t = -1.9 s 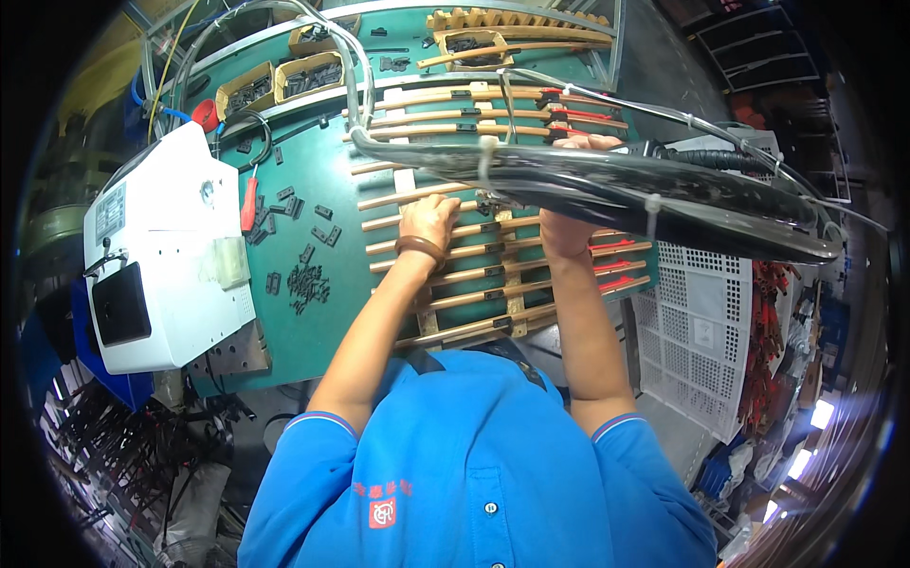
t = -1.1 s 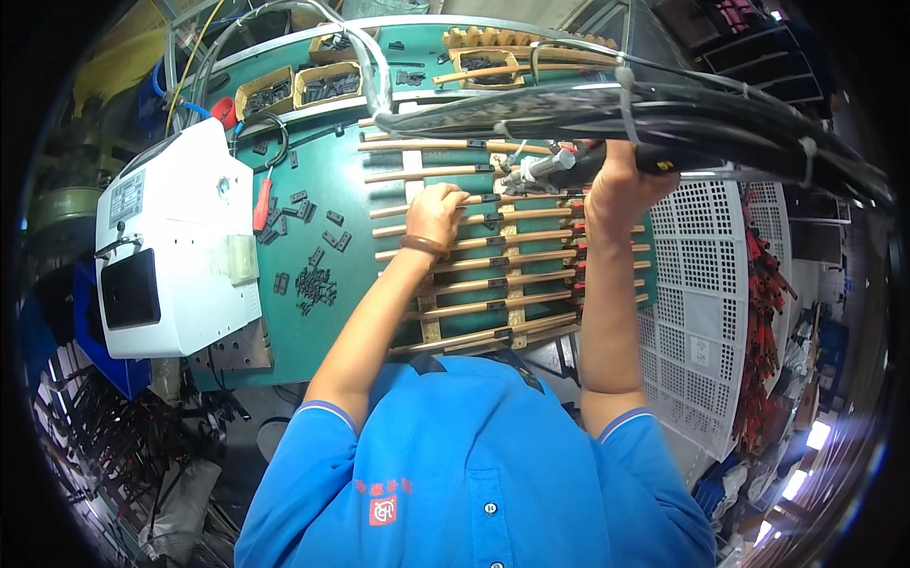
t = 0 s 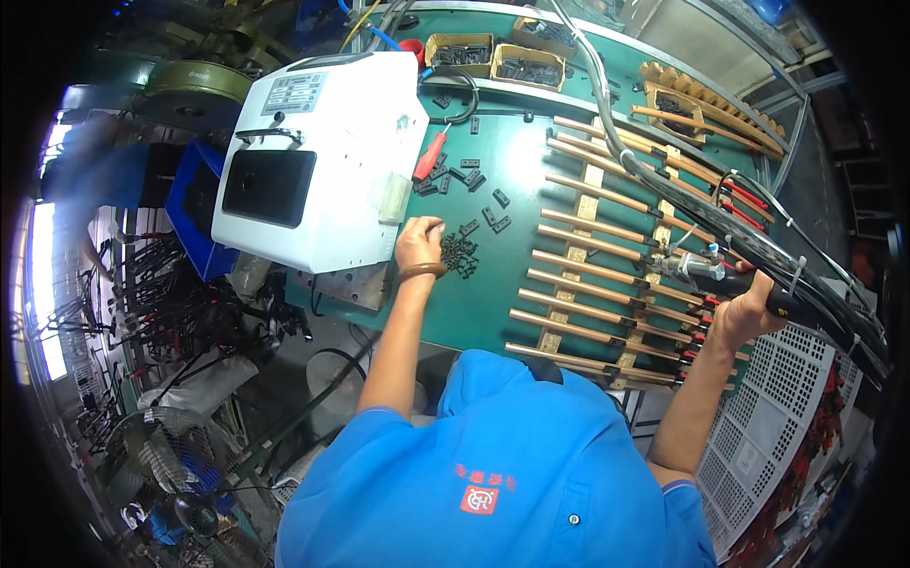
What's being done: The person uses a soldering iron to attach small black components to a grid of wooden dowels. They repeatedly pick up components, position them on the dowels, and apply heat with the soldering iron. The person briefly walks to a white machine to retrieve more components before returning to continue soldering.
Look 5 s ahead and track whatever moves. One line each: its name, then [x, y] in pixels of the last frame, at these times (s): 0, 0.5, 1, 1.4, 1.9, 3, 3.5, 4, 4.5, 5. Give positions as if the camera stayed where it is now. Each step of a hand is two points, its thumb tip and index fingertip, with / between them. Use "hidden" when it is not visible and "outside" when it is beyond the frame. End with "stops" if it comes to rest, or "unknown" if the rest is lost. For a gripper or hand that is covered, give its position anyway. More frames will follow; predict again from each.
black electric screwdriver with feed hose: [739, 285] [728, 300] [757, 311] [760, 329] [757, 331] [752, 255] [758, 242] [746, 228] [726, 224] [787, 226]
small black screw: hidden hidden [602, 275] [628, 289] [632, 289] hidden hidden hidden hidden hidden
left hand: [441, 227]/[440, 224] [460, 230]/[460, 223] [597, 277]/[599, 266] [621, 293]/[622, 280] [623, 293]/[626, 280] [633, 245]/[639, 234] [633, 241]/[636, 232] [628, 237]/[630, 221] [621, 231]/[626, 217] [631, 217]/[640, 204]
right hand: [764, 267]/[777, 260] [759, 278]/[768, 272] [778, 283]/[795, 276] [778, 301]/[797, 295] [773, 303]/[782, 296] [768, 234]/[782, 234] [751, 228]/[761, 224] [734, 215]/[747, 213] [723, 217]/[724, 201] [809, 187]/[816, 190]

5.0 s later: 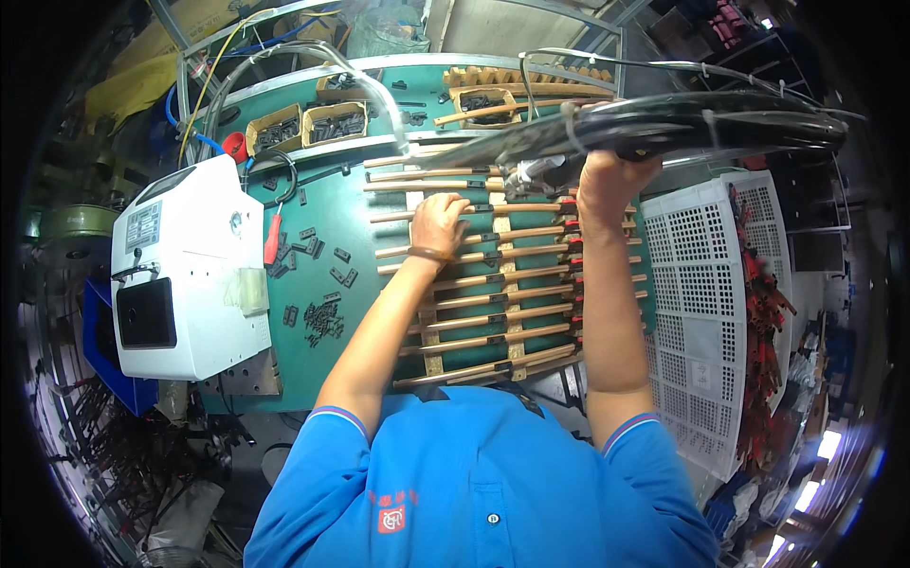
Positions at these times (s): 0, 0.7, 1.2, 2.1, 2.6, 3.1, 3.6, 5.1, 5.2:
black electric screwdriver with feed hose: [590, 159] [564, 147] [558, 147] [558, 156] [541, 151] [526, 167] [577, 94] [528, 141] [529, 142]
left hand: [465, 221]/[468, 206] [477, 225]/[460, 198] [479, 213]/[456, 208] [476, 221]/[466, 198] [459, 209]/[457, 200] [463, 219]/[463, 214] [460, 190]/[463, 176] [456, 196]/[456, 187] [450, 198]/[453, 194]
right hand: [601, 109]/[610, 107] [556, 138]/[569, 127] [546, 141]/[557, 129] [559, 139]/[570, 130] [526, 143]/[541, 126] [538, 155]/[528, 134] [572, 57]/[586, 48] [536, 125]/[539, 106] [510, 128]/[540, 112]

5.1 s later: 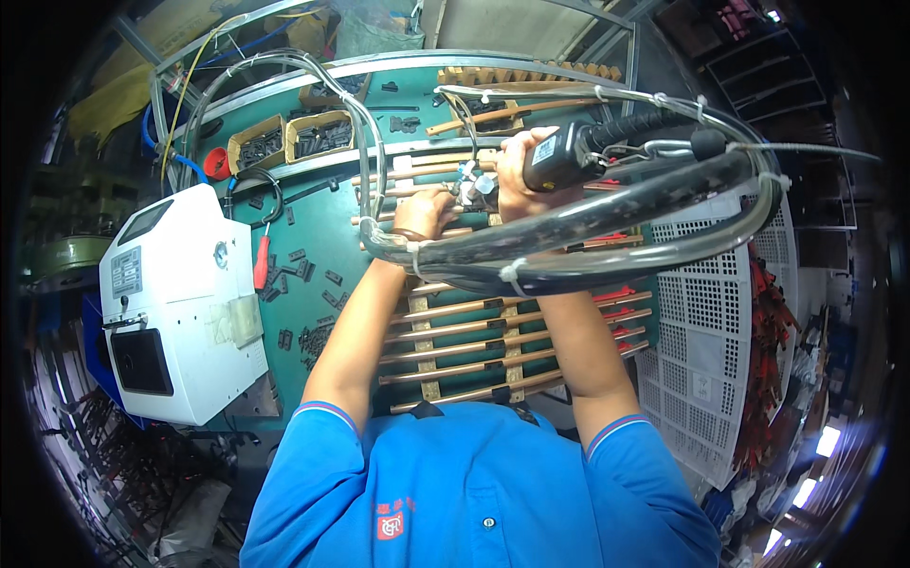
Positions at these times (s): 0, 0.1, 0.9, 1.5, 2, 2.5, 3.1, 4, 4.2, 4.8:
black electric screwdriver with feed hose: [529, 168] [531, 170] [593, 122] [557, 130] [551, 128] [552, 134] [538, 134] [558, 96] [558, 93] [536, 101]
left hand: [452, 213]/[451, 203] [445, 214]/[449, 210] [455, 201]/[457, 191] [466, 190]/[466, 181] [469, 193]/[464, 183] [469, 193]/[463, 182] [457, 192]/[453, 187] [457, 177]/[459, 159] stops
right hand: [539, 150]/[543, 126] [509, 153]/[544, 135] [597, 78]/[613, 67] [550, 109]/[564, 98] [537, 105]/[555, 94] [541, 108]/[562, 99] [525, 104]/[545, 98] [552, 67]/[565, 58] [545, 67]/[566, 58] [524, 76]/[541, 68]

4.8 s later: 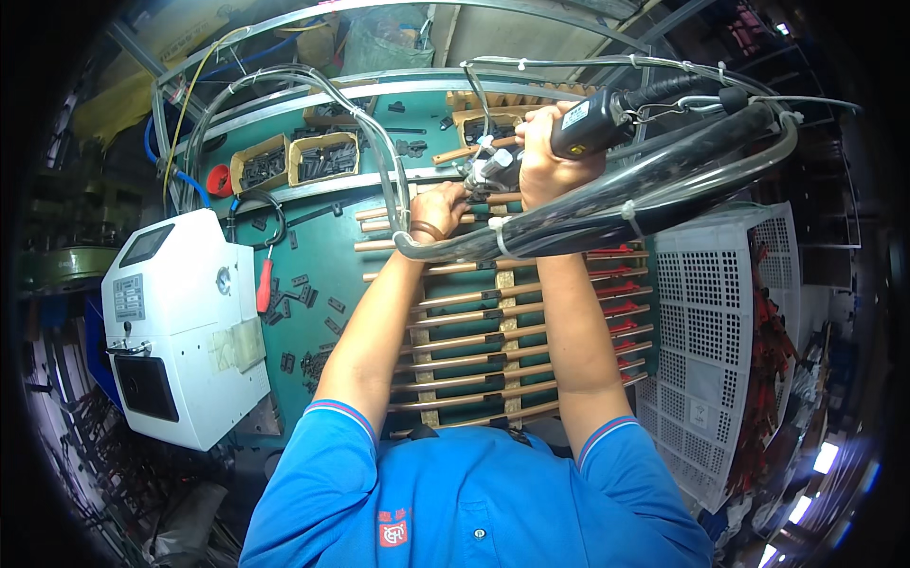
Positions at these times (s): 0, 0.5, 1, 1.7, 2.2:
black electric screwdriver with feed hose: [550, 143] [533, 138] [588, 121] [574, 20] [544, 7]
left hand: [469, 205]/[468, 194] [460, 202]/[457, 197] [457, 199]/[455, 194] [454, 255]/[451, 239] [472, 323]/[472, 306]
right hand: [540, 116]/[558, 107] [520, 123]/[532, 107] [576, 80]/[596, 65] [556, 2]/[569, 1] outside

